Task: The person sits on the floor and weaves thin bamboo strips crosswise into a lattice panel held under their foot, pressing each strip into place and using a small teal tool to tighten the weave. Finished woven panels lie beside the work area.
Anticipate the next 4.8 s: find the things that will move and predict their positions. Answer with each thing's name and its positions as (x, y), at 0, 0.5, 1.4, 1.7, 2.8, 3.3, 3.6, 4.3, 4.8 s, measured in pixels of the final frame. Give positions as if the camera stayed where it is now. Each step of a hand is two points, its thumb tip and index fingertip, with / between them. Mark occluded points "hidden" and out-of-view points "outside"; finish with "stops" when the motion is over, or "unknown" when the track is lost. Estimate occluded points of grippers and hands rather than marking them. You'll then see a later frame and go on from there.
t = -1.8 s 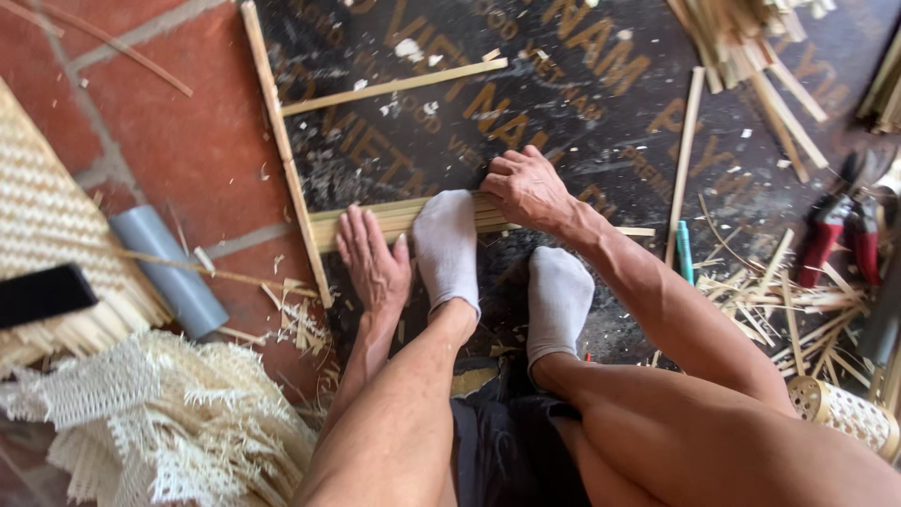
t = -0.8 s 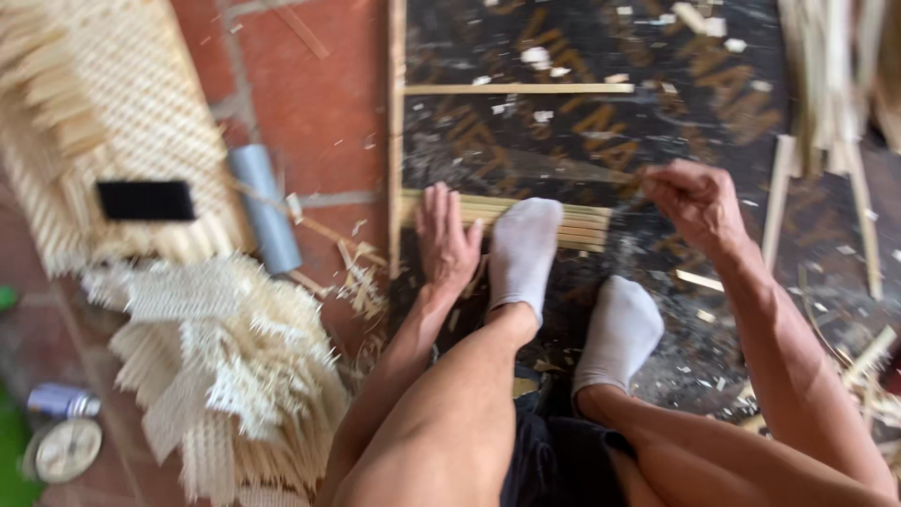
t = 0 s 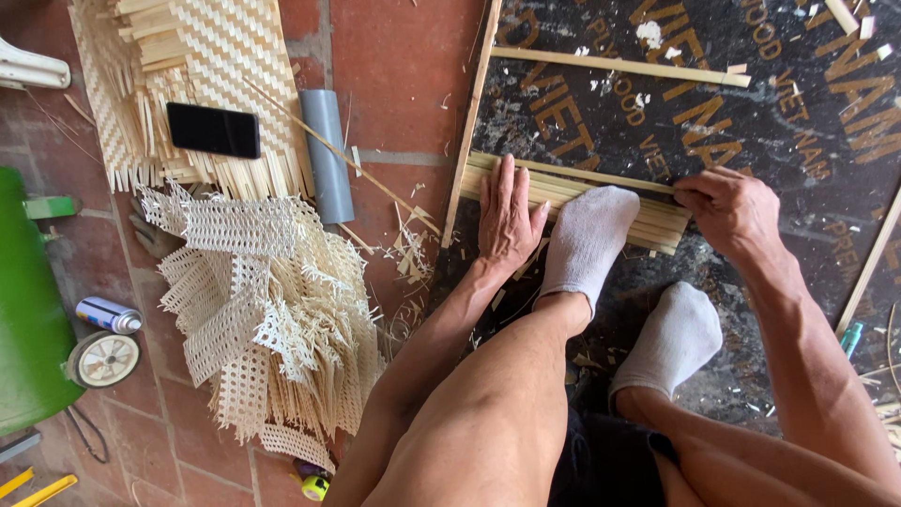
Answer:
thin bamboo strip: (580, 173) (567, 185) hidden hidden hidden hidden hidden hidden hidden
thin bamboo strip: hidden hidden outside (599, 133) (560, 173) hidden hidden hidden hidden
left hand: (547, 203)/(520, 166) (533, 212)/(509, 173) (536, 197)/(519, 168) (539, 193)/(518, 160) (536, 199)/(513, 165) (531, 200)/(515, 162) (527, 202)/(509, 166) (539, 200)/(517, 168) (541, 197)/(516, 161)
right hand: (682, 193)/(681, 187) (653, 209)/(654, 201) outside (721, 178)/(712, 169) (649, 199)/(633, 184) (637, 246)/(651, 210) (622, 260)/(644, 219) outside outside

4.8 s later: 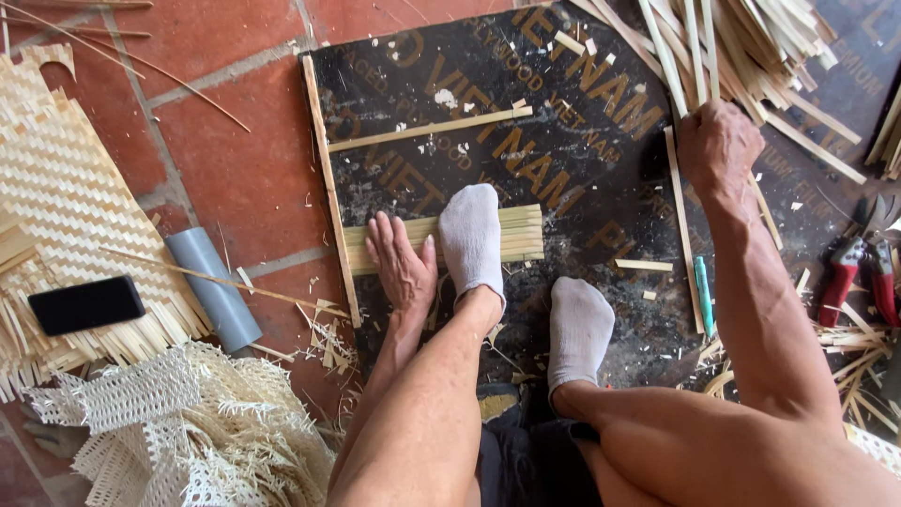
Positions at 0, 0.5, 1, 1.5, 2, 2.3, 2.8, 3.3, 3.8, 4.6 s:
thin bamboo strip: (693, 51) (653, 50) (440, 195) (435, 209) hidden hidden hidden hidden hidden hidden
thin bamboo strip: hidden hidden hidden hidden hidden hidden (730, 21) (448, 154) (431, 194) hidden
right hand: (697, 113)/(698, 119) (673, 123)/(674, 113) (524, 179)/(518, 177) (516, 201)/(514, 195) (717, 97)/(708, 102) (730, 89)/(716, 85) (724, 74)/(714, 63) (531, 153)/(523, 153) (503, 180)/(497, 177) (686, 102)/(686, 107)

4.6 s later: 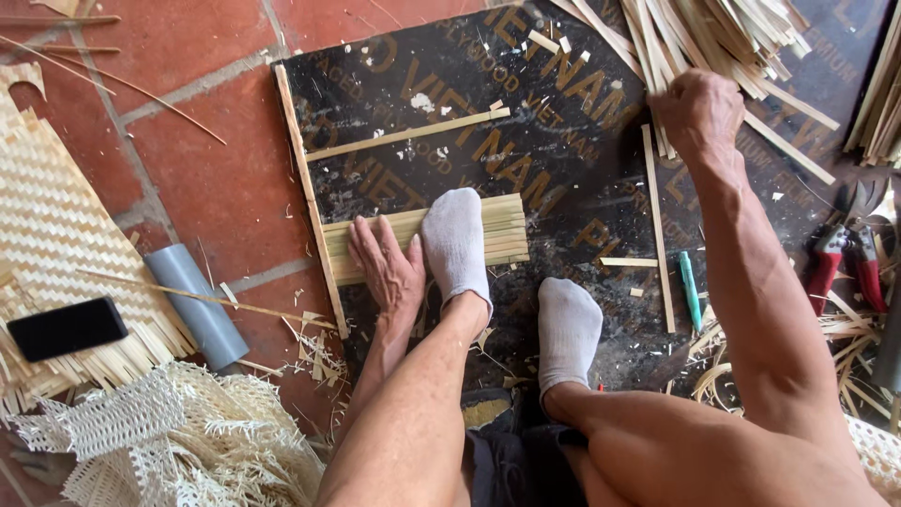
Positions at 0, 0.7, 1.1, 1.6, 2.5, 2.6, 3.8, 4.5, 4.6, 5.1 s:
thin bamboo strip: hidden hidden (467, 148) (415, 184) hidden hidden hidden hidden hidden hidden
thin bamboo strip: hidden hidden hidden hidden hidden hidden hidden hidden (644, 61) (585, 68)
left hand: (415, 238)/(377, 216) (414, 225)/(380, 209) (416, 220)/(378, 204) (417, 215)/(376, 197) (412, 231)/(370, 209) (412, 229)/(370, 208) (417, 217)/(372, 197) (414, 218)/(376, 200) (416, 215)/(376, 197) (419, 210)/(378, 193)
right hand: (665, 86)/(665, 91) (667, 61)/(666, 84) (574, 132)/(565, 130) (499, 165)/(492, 162) (678, 81)/(668, 79) (677, 75)/(690, 67) (485, 166)/(481, 165) (642, 85)/(657, 102) (664, 89)/(663, 107) (651, 115)/(650, 115)

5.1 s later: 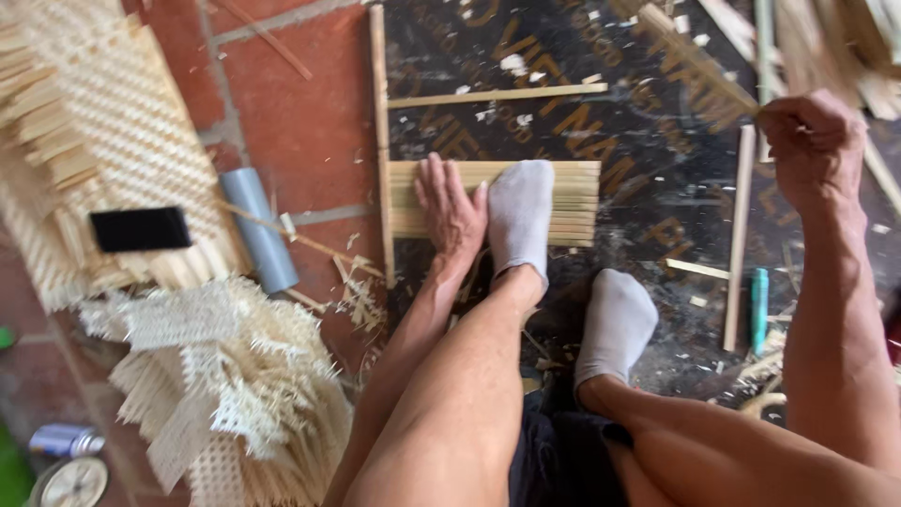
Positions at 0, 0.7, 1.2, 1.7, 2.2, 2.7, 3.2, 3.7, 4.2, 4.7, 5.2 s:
thin bamboo strip: (700, 62) (485, 152) hidden hidden hidden hidden hidden hidden hidden hidden hidden
thin bamboo strip: hidden (769, 87) (769, 87) (769, 87) (765, 52) (698, 52) (487, 136) (480, 145) hidden hidden hidden
left hand: (485, 185)/(448, 160) (484, 184)/(445, 155) (480, 189)/(444, 157) (478, 187)/(441, 154) (476, 192)/(440, 161) (489, 171)/(449, 143) (490, 167)/(449, 136) (488, 172)/(442, 143) (485, 180)/(443, 152) (480, 178)/(450, 150) (485, 170)/(453, 143)
right hand: (764, 126)/(763, 125) (547, 147)/(548, 142) (578, 207)/(585, 164) (567, 215)/(583, 165) (760, 97)/(766, 112) (740, 122)/(734, 112) (571, 126)/(560, 124) (562, 146)/(559, 135) (712, 81)/(695, 88) (814, 105)/(808, 130) (727, 99)/(718, 95)

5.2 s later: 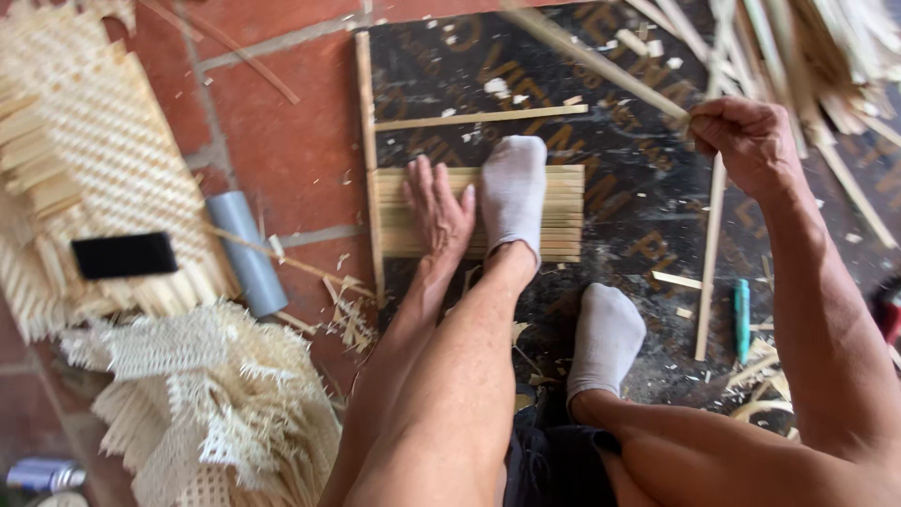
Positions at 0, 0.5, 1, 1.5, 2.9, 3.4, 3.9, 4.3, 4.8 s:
thin bamboo strip: (598, 63) (484, 149) (469, 156) hidden hidden hidden hidden hidden hidden
thin bamboo strip: hidden (720, 58) (720, 58) (720, 58) (476, 154) hidden hidden hidden hidden
thin bamboo strip: hidden hidden hidden hidden hidden hidden (615, 66) (493, 129) (468, 137)
left hand: (470, 187)/(438, 162) (475, 176)/(435, 148) (475, 178)/(430, 148) (470, 187)/(430, 160) (474, 179)/(434, 152) (466, 185)/(438, 154) (467, 178)/(440, 150) (471, 169)/(441, 138) (471, 172)/(436, 142)
right hand: (696, 118)/(687, 114) (574, 136)/(576, 135) (556, 143)/(554, 138) (664, 98)/(655, 103) (557, 151)/(559, 143) (750, 107)/(778, 95) (703, 124)/(697, 117) (572, 116)/(566, 112) (543, 114)/(542, 115)

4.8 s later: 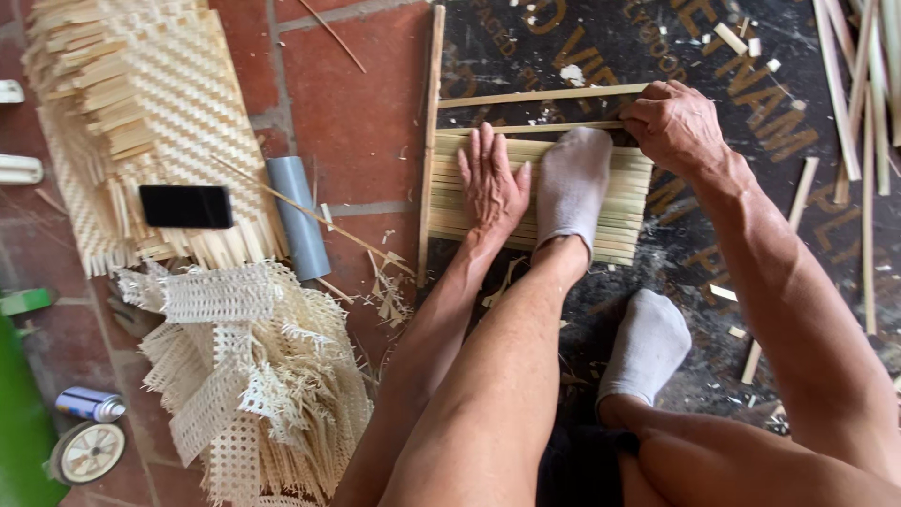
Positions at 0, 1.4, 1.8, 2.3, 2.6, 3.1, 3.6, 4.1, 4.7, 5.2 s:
long pale bamboo strip: (542, 96) (542, 96) (542, 96) (542, 96) (542, 96) (548, 101) (584, 118) (547, 120) (532, 129) hidden
thin bamboo strip: hidden (763, 47) (584, 119) (529, 123) (538, 131) hidden hidden hidden hidden hidden
left hand: (528, 164)/(496, 130) (524, 165)/(496, 135) (526, 158)/(498, 128) (529, 157)/(499, 123) (529, 160)/(499, 124) (524, 158)/(513, 124) (532, 146)/(511, 112) (534, 150)/(511, 115) (527, 155)/(512, 118) (604, 167)/(620, 139)
right hand: (616, 111)/(615, 112) (818, 104)/(810, 113) (674, 116)/(674, 113) (602, 113)/(594, 112) (631, 114)/(629, 110) (622, 92)/(635, 72) (682, 109)/(669, 104) (626, 110)/(624, 107) (630, 164)/(642, 125) (631, 168)/(640, 129)

